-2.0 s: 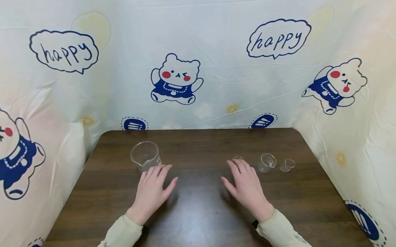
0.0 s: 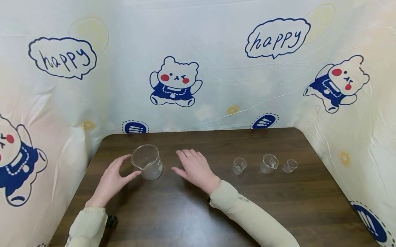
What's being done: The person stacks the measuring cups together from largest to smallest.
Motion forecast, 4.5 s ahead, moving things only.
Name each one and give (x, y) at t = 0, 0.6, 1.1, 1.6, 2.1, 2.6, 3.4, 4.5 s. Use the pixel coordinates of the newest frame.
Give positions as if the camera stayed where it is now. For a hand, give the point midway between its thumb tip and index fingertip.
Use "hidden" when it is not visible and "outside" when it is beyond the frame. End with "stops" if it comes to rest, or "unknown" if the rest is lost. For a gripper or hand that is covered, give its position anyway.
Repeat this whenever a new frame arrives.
large glass beaker: (147, 162) (147, 162) (148, 162) (148, 162) (150, 164) (160, 164) (179, 165) (198, 168)
left hand: (128, 164) (131, 162) (134, 161) (135, 161) (137, 162) (146, 163) (166, 165) (186, 168)
right hand: (169, 160) (157, 161) (151, 164) (149, 163) (149, 162) (159, 163) (179, 164) (198, 167)

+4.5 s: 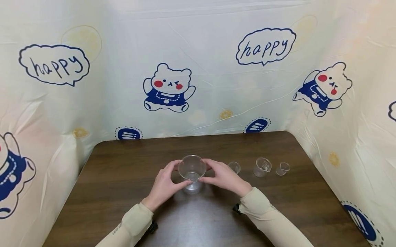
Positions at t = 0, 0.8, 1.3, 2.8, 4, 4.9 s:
right hand: (193, 171) (195, 172) (195, 172) (221, 169) (253, 165) (257, 167)

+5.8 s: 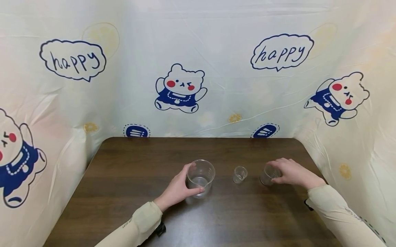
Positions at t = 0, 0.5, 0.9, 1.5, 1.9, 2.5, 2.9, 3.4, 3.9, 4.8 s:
medium glass beaker: (270, 174) (270, 175) (268, 173) (261, 170) (254, 167) (237, 166) (225, 166) (214, 168) (205, 170) (200, 176)
right hand: (265, 173) (265, 174) (262, 171) (255, 167) (247, 166) (230, 163) (218, 164) (207, 165) (199, 166) (195, 175)

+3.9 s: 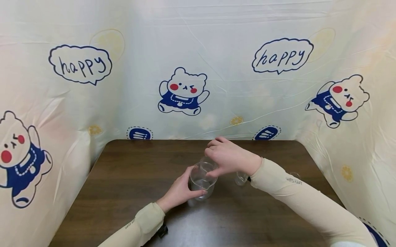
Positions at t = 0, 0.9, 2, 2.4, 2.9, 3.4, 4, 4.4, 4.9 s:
medium glass beaker: (208, 171) (203, 177) (201, 182) stops
right hand: (202, 167) (198, 176) (195, 181) (196, 182) (196, 181) (196, 182) (197, 182) (195, 178) (206, 173)

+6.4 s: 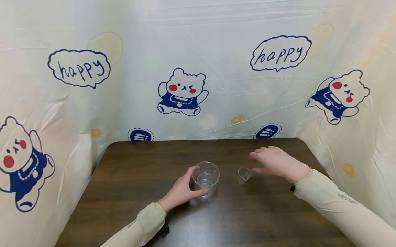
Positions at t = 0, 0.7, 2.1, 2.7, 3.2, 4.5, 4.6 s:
right hand: (248, 167) (260, 166) (246, 172) (238, 174) stops

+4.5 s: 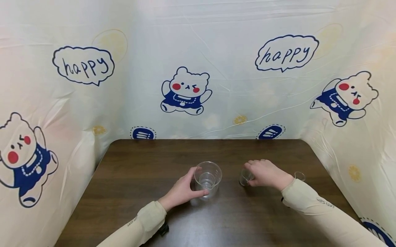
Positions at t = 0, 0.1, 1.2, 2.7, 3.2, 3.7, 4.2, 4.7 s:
small glass beaker: (246, 177) (246, 177) (249, 169) (221, 164) (211, 170) (208, 175) (207, 177) (206, 179)
right hand: (242, 177) (242, 176) (244, 169) (215, 166) (207, 170) (203, 174) (201, 177) (200, 178)

